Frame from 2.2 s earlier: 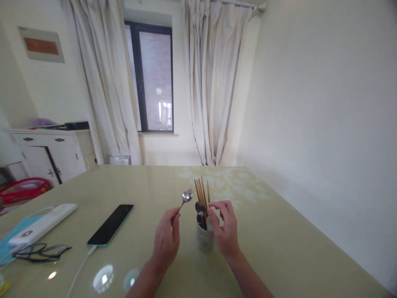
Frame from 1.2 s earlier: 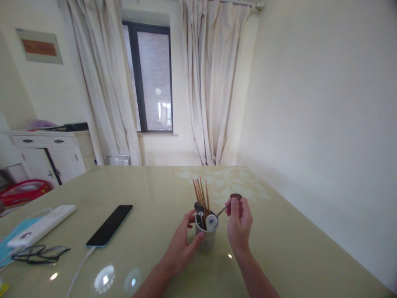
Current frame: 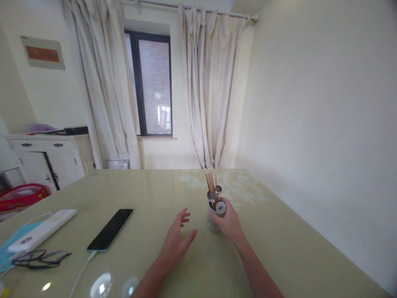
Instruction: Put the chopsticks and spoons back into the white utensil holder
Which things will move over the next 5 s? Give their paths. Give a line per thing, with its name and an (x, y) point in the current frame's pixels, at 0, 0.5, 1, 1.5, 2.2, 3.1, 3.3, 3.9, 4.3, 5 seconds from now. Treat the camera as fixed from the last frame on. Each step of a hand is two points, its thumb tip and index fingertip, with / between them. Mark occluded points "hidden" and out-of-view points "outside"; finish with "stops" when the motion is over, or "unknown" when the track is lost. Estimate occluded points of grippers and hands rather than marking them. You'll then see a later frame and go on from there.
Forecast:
white utensil holder: (215, 219) (240, 212) stops
left hand: (193, 229)/(187, 210) (191, 226)/(187, 210) (196, 228)/(190, 234) (199, 242)/(192, 254) (199, 246)/(194, 257) (194, 249)/(188, 256) (193, 250)/(186, 258) (193, 250)/(189, 258) (192, 249)/(186, 257) (194, 246)/(188, 254)
right hand: (212, 211)/(218, 199) (236, 202)/(257, 195) (195, 227)/(198, 205) (178, 253)/(177, 233) (179, 254)/(177, 239) (174, 256)/(188, 244) (175, 257)/(189, 245) (177, 257)/(190, 247) (179, 255)/(191, 247) (182, 248)/(192, 246)

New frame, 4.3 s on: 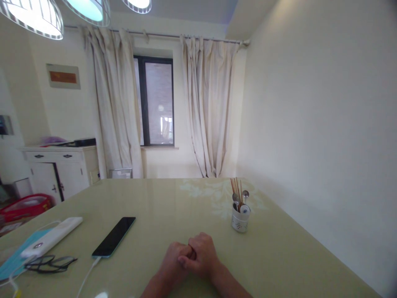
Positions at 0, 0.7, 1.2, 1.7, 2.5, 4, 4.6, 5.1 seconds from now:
white utensil holder: (241, 219) (241, 219) (241, 219) (232, 220) (183, 255) (183, 251) (183, 249) (182, 248)
bunch of wooden chopsticks: (238, 192) (238, 192) (238, 192) (238, 192) (238, 192) (180, 221) (178, 204) (151, 231)
left hand: (192, 258)/(186, 266) (194, 255)/(188, 263) (190, 239)/(181, 255) (191, 238)/(180, 252) (165, 209)/(181, 212) (186, 201)/(186, 210) (175, 178)/(179, 190) (153, 203)/(151, 204)
right hand: (178, 262)/(190, 257) (181, 255)/(192, 255) (229, 208)/(235, 206) (230, 204)/(236, 207) (174, 261)/(181, 234) (173, 258)/(179, 235) (175, 257)/(181, 233) (174, 257)/(181, 231)

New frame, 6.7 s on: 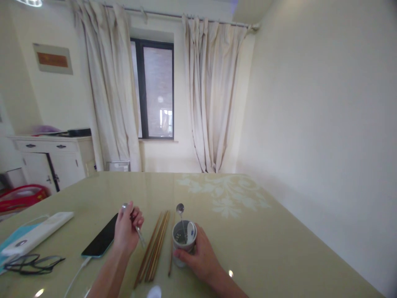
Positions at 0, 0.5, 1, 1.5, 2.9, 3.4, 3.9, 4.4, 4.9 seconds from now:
white utensil holder: (184, 244) (184, 241) (184, 240) (184, 241) (182, 241) (182, 245) (180, 244) (185, 240) (207, 227)
long metal spoon: (182, 219) (182, 219) (182, 219) (182, 219) (147, 231) (146, 233) stops
metal spoon: (134, 223) (151, 232) (146, 224) stops
white ceramic spoon: (191, 232) (191, 232) (191, 232) (191, 232) (191, 232) (181, 234) (131, 217) (143, 227) (144, 227)
left hand: (138, 198)/(131, 207) (156, 221)/(155, 216) (151, 218)/(153, 219) (153, 217)/(155, 217) (148, 220)/(147, 225) (182, 221)/(183, 224) (135, 199)/(133, 200) (144, 215)/(144, 216) (144, 217)/(145, 218)
right hand: (175, 253)/(183, 227) (177, 250)/(183, 227) (177, 249)/(183, 227) (176, 249)/(183, 227) (175, 251)/(181, 227) (172, 257)/(179, 229) (172, 256)/(179, 233) (177, 249)/(184, 229) (204, 233)/(206, 213)

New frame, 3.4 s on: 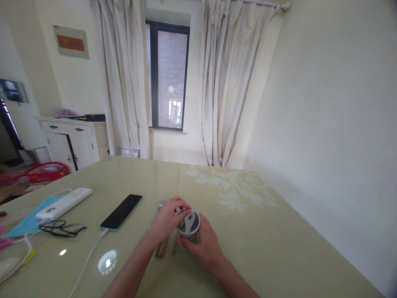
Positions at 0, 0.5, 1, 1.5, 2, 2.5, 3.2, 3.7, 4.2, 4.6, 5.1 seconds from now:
white utensil holder: (189, 231) (187, 230) (192, 227) (213, 217) (212, 221) (199, 223) (214, 223) (210, 231) (210, 235) (211, 237) (211, 238)
white ceramic spoon: (189, 221) (144, 200) (152, 210) (153, 211) (170, 207) (188, 202) stops
bunch of wooden chopsticks: (163, 245) (163, 245) (163, 245) (163, 245) (163, 245) (170, 219) (198, 212) stops
wooden chopstick: (178, 229) (178, 229) (178, 229) (178, 229) (178, 229) (178, 229) hidden hidden hidden hidden (202, 198)
left hand: (191, 209)/(191, 212) (148, 184)/(145, 184) (153, 200)/(153, 201) (153, 202)/(154, 203) (164, 199)/(164, 200) (174, 215)/(161, 203) (195, 217)/(191, 204) (193, 218)/(195, 211) (192, 221)/(191, 222) (193, 224)/(192, 226) (195, 205)/(195, 208)
right hand: (179, 240)/(187, 216) (179, 240)/(186, 220) (185, 234)/(191, 217) (210, 223)/(213, 205) (209, 230)/(212, 207) (194, 234)/(200, 213) (210, 236)/(213, 213) (211, 251)/(208, 217) (213, 255)/(207, 222) (225, 241)/(212, 215) (229, 210)/(220, 204)

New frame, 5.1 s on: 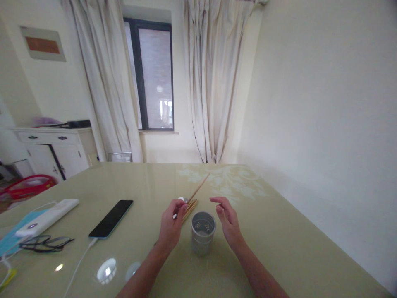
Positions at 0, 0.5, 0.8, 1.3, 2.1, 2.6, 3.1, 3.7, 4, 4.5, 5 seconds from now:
wooden chopstick: (192, 196) (220, 188) (208, 205) (203, 209) (203, 205) stops
wooden chopstick: hidden hidden hidden hidden (208, 210) (229, 196) (209, 204) (205, 204) stops
wooden chopstick: hidden hidden hidden hidden hidden hidden hidden (188, 199) (197, 208) (234, 197) (211, 203)
left hand: (186, 204)/(186, 207) (180, 201)/(185, 204) (185, 217)/(187, 216) (185, 220)/(186, 221) (194, 218)/(195, 218) (184, 208)/(187, 205) (183, 216)/(182, 215) (185, 206)/(182, 211) (191, 217)/(193, 218) (184, 207)/(186, 208) (182, 214)/(183, 214)
right hand: (218, 205)/(211, 200) (230, 180)/(227, 182) (208, 191)/(207, 193) (201, 201)/(201, 205) (207, 212)/(202, 204) (235, 192)/(231, 190) (209, 201)/(206, 204) (210, 200)/(206, 202) (207, 210)/(201, 203) (242, 192)/(236, 193) (210, 199)/(207, 202)

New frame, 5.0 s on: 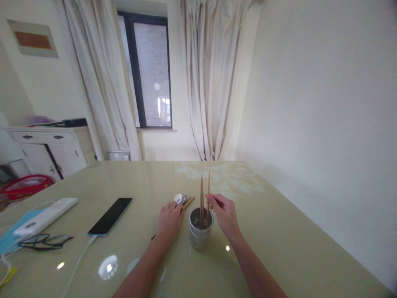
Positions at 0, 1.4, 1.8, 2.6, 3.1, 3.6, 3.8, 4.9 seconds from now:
white utensil holder: (200, 228) (200, 228) (200, 228) (200, 228) (200, 224) (199, 209) stops
wooden chopstick: hidden (197, 203) (227, 193) (204, 199) (201, 183) stops
wooden chopstick: hidden hidden hidden (183, 200) (183, 200) (183, 200) (183, 200) (216, 173)
left hand: (181, 211)/(182, 210) (187, 212)/(193, 206) (182, 203)/(186, 201) (180, 210)/(179, 209) (180, 206)/(181, 205) (181, 200)/(181, 200) (181, 200)/(179, 200) (182, 193)/(182, 195)
right hand: (208, 195)/(205, 198) (204, 205)/(201, 200) (237, 188)/(233, 189) (204, 199)/(201, 200) (201, 201)/(200, 205) (198, 191)/(198, 194) (197, 193)/(198, 195) (218, 164)/(216, 165)

